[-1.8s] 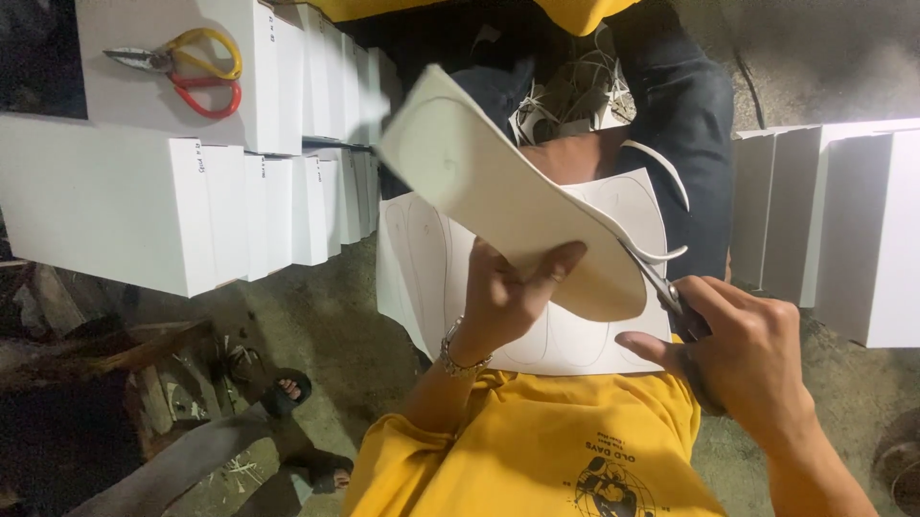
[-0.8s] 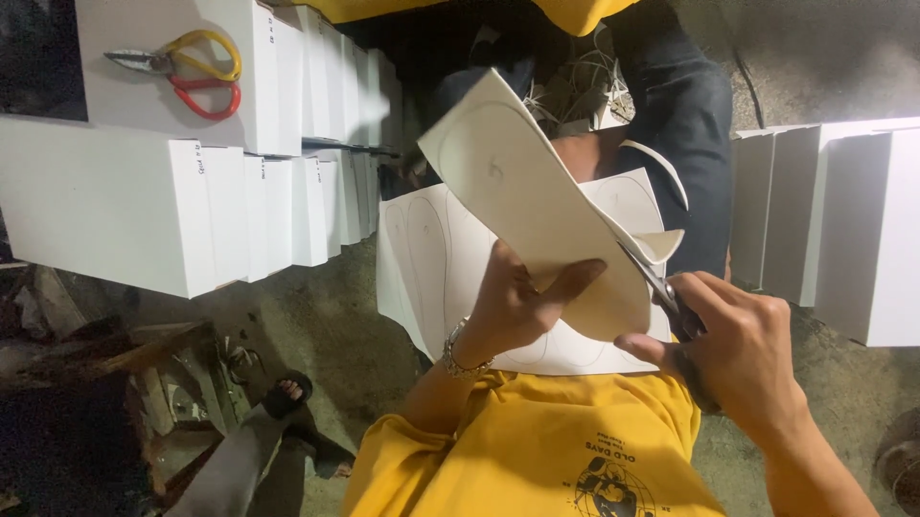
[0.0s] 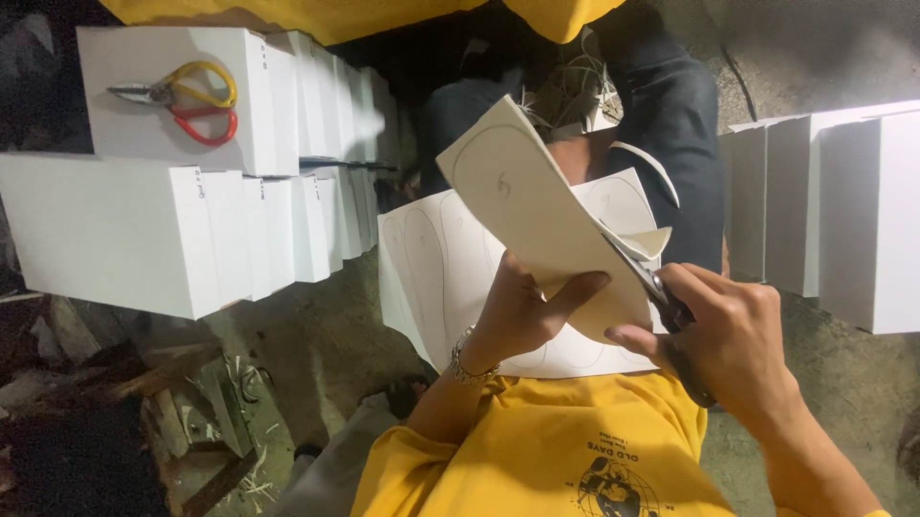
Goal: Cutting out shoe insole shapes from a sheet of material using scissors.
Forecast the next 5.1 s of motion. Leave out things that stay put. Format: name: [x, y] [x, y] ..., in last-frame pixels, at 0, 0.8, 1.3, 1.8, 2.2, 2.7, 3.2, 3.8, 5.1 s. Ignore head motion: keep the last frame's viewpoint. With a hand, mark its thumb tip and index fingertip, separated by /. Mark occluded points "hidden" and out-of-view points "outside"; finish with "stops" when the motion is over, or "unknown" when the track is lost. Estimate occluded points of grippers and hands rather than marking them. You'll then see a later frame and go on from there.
white insole cutout: [549, 223] [562, 241] [564, 242] [579, 246] [580, 243] [587, 248] [589, 253] [601, 260] [586, 283]
left hand: [604, 289]/[592, 230] [569, 252]/[562, 232] [573, 247]/[570, 235] [589, 259]/[589, 248] [592, 259]/[593, 240] [597, 265]/[601, 242] [602, 269]/[604, 240] [611, 273]/[603, 238] [597, 287]/[600, 251]
right hand: [610, 340]/[680, 315] [602, 333]/[670, 309] [606, 327]/[685, 329] [607, 327]/[675, 317] [606, 329]/[678, 315] [608, 324]/[682, 320] [609, 319]/[686, 317] [621, 327]/[693, 321] [620, 348]/[695, 338]

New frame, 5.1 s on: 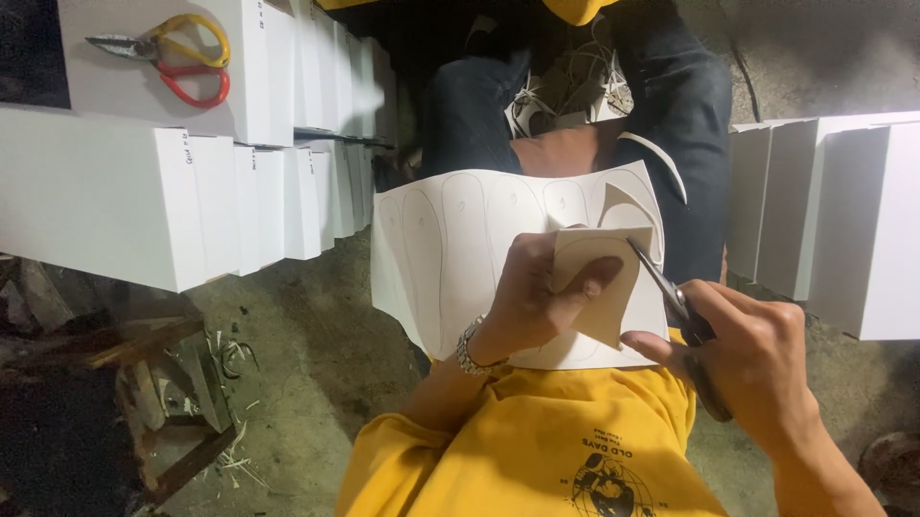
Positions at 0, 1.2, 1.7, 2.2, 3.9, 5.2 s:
white insole cutout: [599, 277] [575, 297] [573, 302] [538, 293] [499, 272] [477, 227]
large black-handled scissors: [684, 310] [684, 313] [695, 308] [671, 313] [681, 318] [714, 309]
left hand: [612, 282]/[615, 244] [601, 305]/[616, 291] [553, 281]/[561, 294] [623, 318]/[620, 314] [606, 280]/[610, 269] [546, 259]/[579, 255]
right hand: [627, 344]/[704, 338] [629, 354]/[708, 336] [636, 348]/[707, 329] [612, 346]/[673, 330] [619, 360]/[707, 347] [653, 345]/[704, 326]

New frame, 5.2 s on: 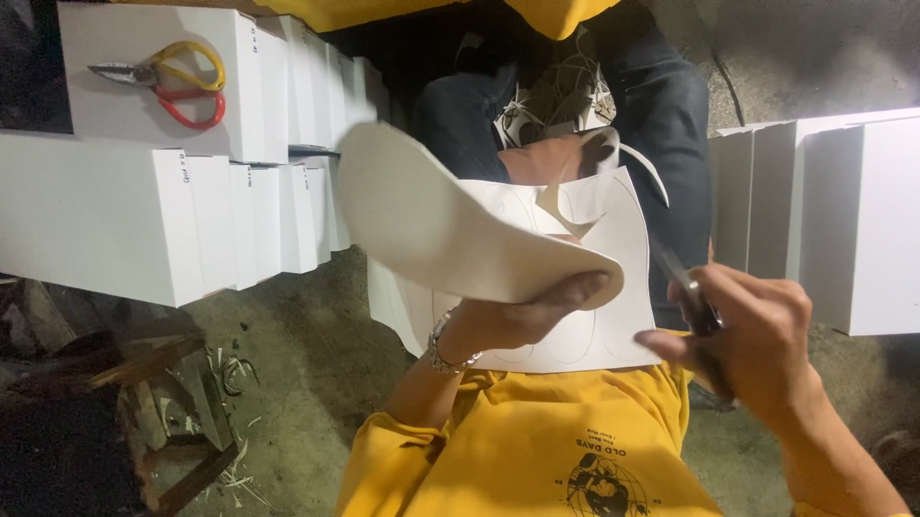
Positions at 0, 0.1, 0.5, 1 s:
white insole cutout: [467, 237] [477, 230] [514, 200] [536, 106]
large black-handled scissors: [696, 309] [707, 296] [648, 264] [644, 234]
left hand: [535, 266]/[567, 261] [590, 297]/[573, 239] [566, 240]/[570, 227] [543, 118]/[588, 114]
right hand: [639, 346]/[689, 326] [659, 314]/[669, 306] [608, 275]/[601, 286] [624, 230]/[609, 247]

